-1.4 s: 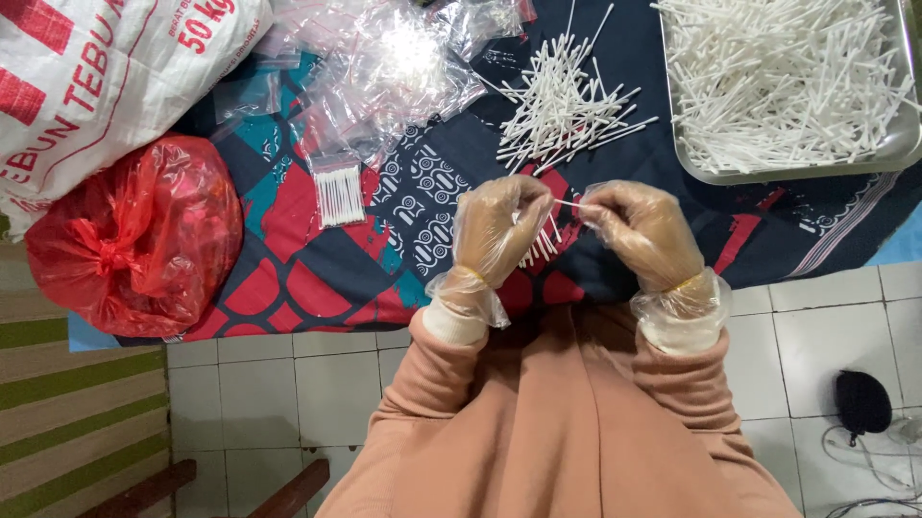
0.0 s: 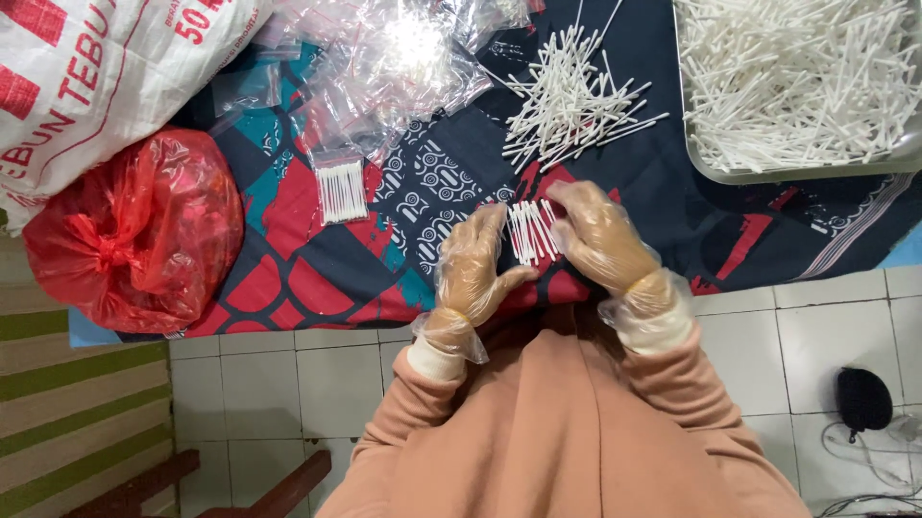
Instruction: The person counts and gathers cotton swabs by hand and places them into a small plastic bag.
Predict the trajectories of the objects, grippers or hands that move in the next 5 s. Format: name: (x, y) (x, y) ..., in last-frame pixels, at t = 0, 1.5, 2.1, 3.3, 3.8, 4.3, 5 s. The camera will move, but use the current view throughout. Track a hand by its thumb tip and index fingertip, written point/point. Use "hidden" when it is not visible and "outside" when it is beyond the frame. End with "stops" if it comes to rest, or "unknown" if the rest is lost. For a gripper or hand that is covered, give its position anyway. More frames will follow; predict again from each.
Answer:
white cotton swab: hidden hidden hidden (535, 168) (544, 191) (567, 204) (561, 221)
left hand: (540, 275)/(504, 207) (559, 184)/(545, 166) (544, 172)/(535, 177) (519, 182)/(513, 184) (531, 193)/(528, 193) (522, 194)/(516, 186) (543, 178)/(533, 189)
right hand: (558, 227)/(545, 190) (578, 187)/(592, 147) (585, 179)/(582, 148) (578, 185)/(581, 150) (557, 196)/(553, 194) (562, 220)/(566, 201) (552, 238)/(574, 208)

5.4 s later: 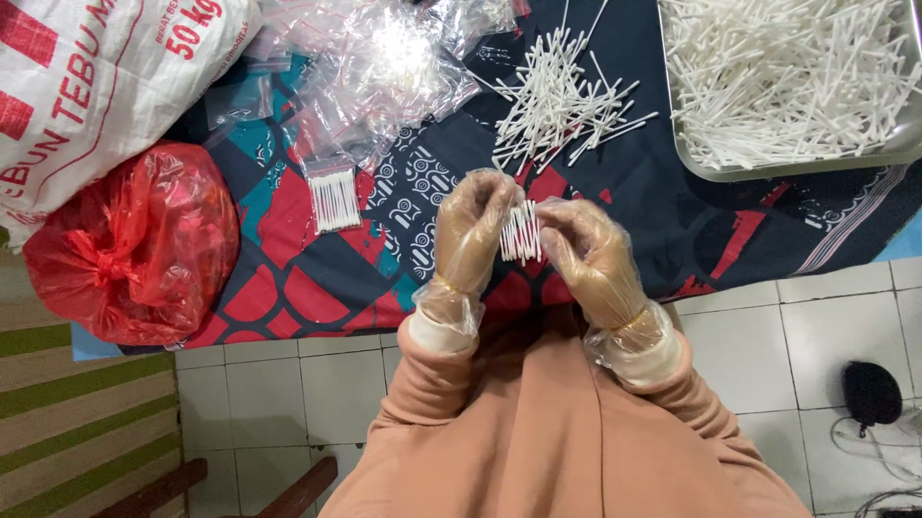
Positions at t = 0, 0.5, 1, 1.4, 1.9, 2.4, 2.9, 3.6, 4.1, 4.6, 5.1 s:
white cotton swab: (519, 206) (554, 225) (541, 214) (543, 230) (543, 230) (543, 230) (543, 230) (543, 230) hidden hidden hidden
white cotton swab: hidden hidden hidden hidden (548, 169) (547, 213) (566, 213) (561, 221) (543, 245) (552, 239) (548, 225)
left hand: (509, 182)/(511, 190) (552, 227)/(545, 228) (534, 217)/(517, 226) (546, 172)/(529, 173) (534, 194)/(521, 196) (523, 227)/(516, 223) (490, 218)/(487, 213) (493, 227)/(488, 220) (536, 235)/(537, 223) (525, 239)/(524, 240) (509, 227)/(501, 223)
right hand: (543, 232)/(537, 215) (571, 213)/(573, 218) (542, 206)/(544, 198) (561, 170)/(554, 152) (568, 185)/(564, 160) (568, 207)/(566, 199) (581, 225)/(585, 227) (572, 235)/(570, 237) (554, 249)/(554, 255) (569, 251)/(578, 225) (540, 197)/(532, 187)

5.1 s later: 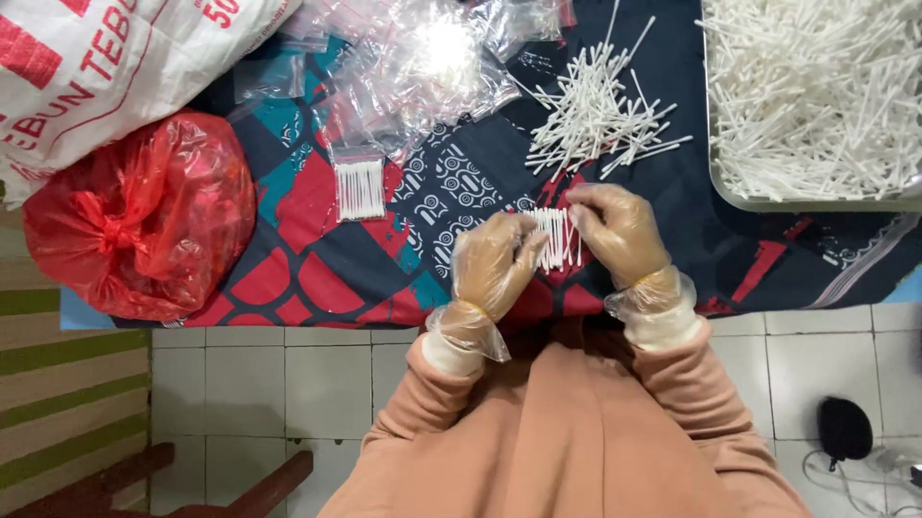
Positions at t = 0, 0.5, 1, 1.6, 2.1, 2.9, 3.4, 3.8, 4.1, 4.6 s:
small clear zip bag: hidden hidden hidden (447, 121) (479, 139) (514, 212) (571, 235) (563, 261) (563, 252) (552, 276)
left hand: (544, 233)/(535, 229) (461, 166)/(434, 144) (416, 142)/(411, 133) (449, 122)/(449, 128) (467, 137)/(467, 118) (533, 239)/(518, 216) (543, 263)/(527, 230) (519, 237)/(505, 219) (573, 302)/(537, 213) (576, 304)/(559, 239)
right hand: (573, 208)/(566, 196) (494, 146)/(486, 122) (431, 145)/(416, 118) (450, 125)/(446, 97) (504, 151)/(501, 123) (560, 220)/(554, 218) (623, 222)/(623, 228) (598, 247)/(604, 248) (595, 226)/(600, 231) (557, 249)/(557, 232)

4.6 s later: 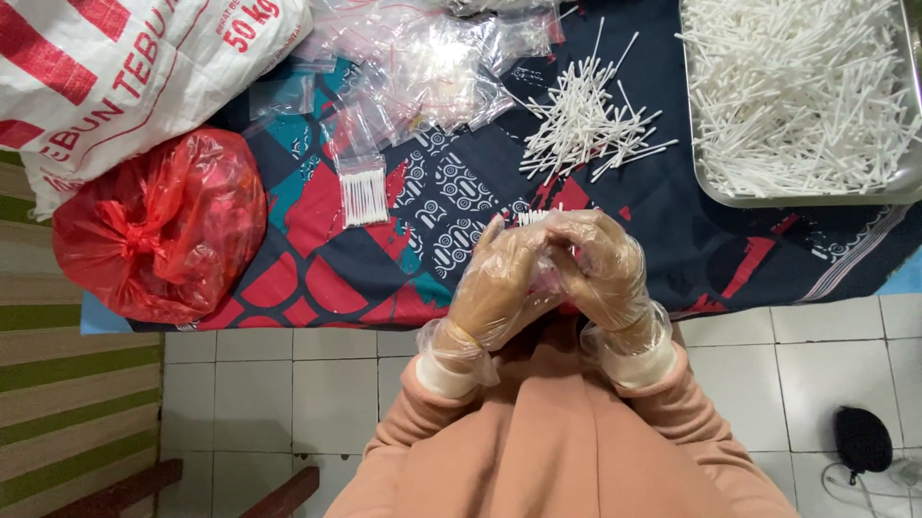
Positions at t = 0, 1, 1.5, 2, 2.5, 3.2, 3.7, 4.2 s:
small clear zip bag: (545, 268) (505, 242) (509, 248) (541, 259) (497, 240) (506, 238) (540, 254) (524, 252)
white cotton swab: hidden (571, 236) (599, 236) (555, 244) hidden hidden hidden hidden
white cotton swab: hidden hidden hidden hidden hidden (573, 223) (573, 245) hidden
left hand: (569, 296)/(550, 233) (527, 264)/(502, 216) (539, 272)/(516, 220) (569, 286)/(552, 230) (526, 259)/(494, 215) (535, 254)/(499, 207) (572, 288)/(548, 219) (555, 283)/(527, 220)
right hand: (548, 241)/(547, 224) (572, 223)/(585, 216) (599, 215)/(599, 197) (560, 250)/(570, 246) (573, 215)/(576, 210) (577, 208)/(578, 197) (601, 228)/(614, 225) (574, 217)/(572, 219)

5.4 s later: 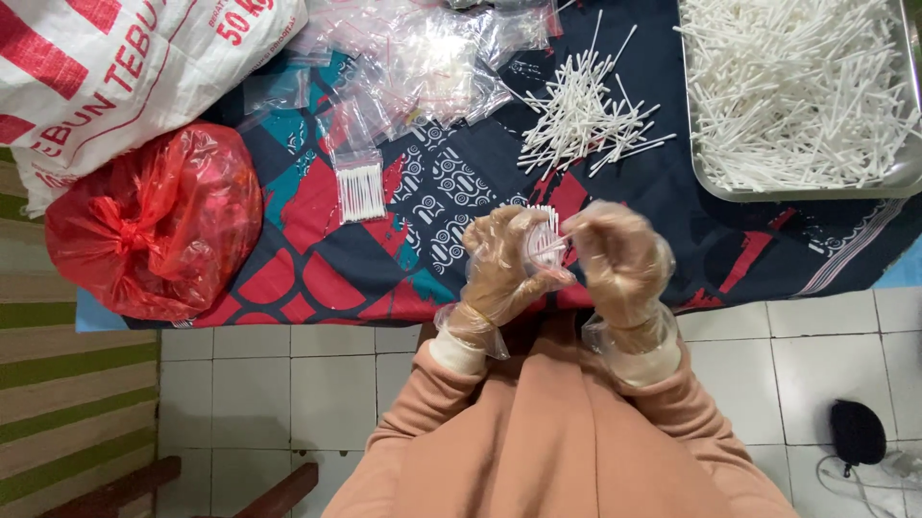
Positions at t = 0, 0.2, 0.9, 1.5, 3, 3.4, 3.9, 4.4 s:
small clear zip bag: (540, 246) (541, 249) (538, 244) (502, 235) (527, 249) (488, 225) (490, 229) (513, 234)
white cotton swab: hidden hidden hidden hidden hidden hidden (546, 229) (571, 221)
left hand: (574, 287)/(548, 217) (564, 278)/(539, 212) (559, 259)/(534, 208) (529, 243)/(501, 203) (549, 260)/(528, 213) (516, 239)/(480, 193) (525, 243)/(487, 195) (543, 251)/(510, 199)
right hand: (572, 226)/(584, 228) (556, 241)/(553, 227) (562, 240)/(561, 256) (545, 229)/(563, 228) (539, 237)/(538, 233) (550, 217)/(559, 217) (552, 219)/(556, 218) (587, 202)/(581, 180)

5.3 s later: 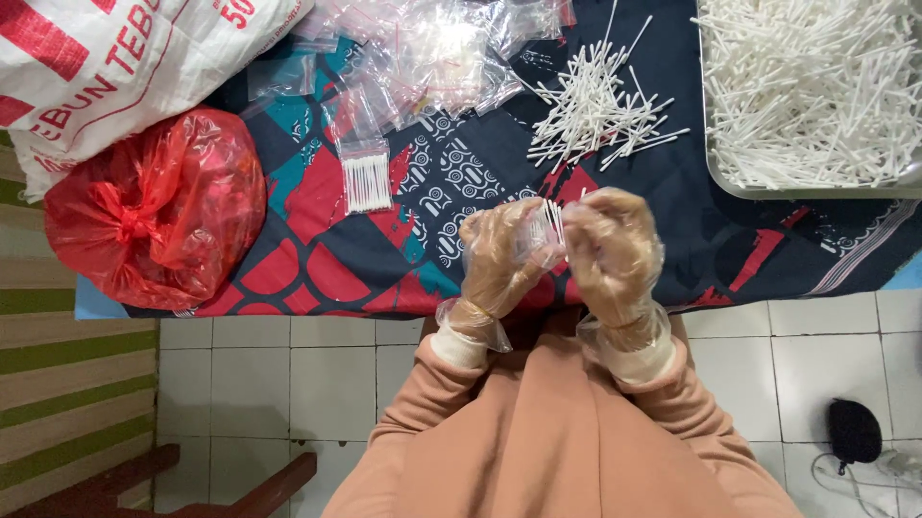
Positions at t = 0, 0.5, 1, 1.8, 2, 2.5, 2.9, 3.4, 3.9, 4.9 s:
small clear zip bag: (537, 237) (485, 224) (513, 231) (527, 243) (488, 227) (487, 225) (520, 236) (525, 246) (494, 230) (508, 236)
white cotton swab: hidden (575, 204) (601, 222) hidden hidden hidden hidden hidden hidden hidden
white cotton swab: hidden hidden hidden hidden hidden (554, 224) (585, 226) hidden hidden hidden
left hand: (560, 254)/(539, 205) (512, 231)/(488, 199) (549, 252)/(513, 200) (553, 254)/(525, 205) (524, 239)/(490, 196) (519, 233)/(488, 193) (554, 262)/(521, 209) (556, 260)/(532, 226) (529, 243)/(498, 206) (536, 245)/(508, 207)
right hand: (566, 224)/(565, 216) (570, 201)/(582, 189) (607, 199)/(610, 191) (551, 228)/(552, 223) (565, 212)/(574, 198) (554, 221)/(562, 220) (603, 199)/(613, 199) (528, 243)/(533, 240) (558, 224)/(564, 211) (551, 226)/(559, 225)

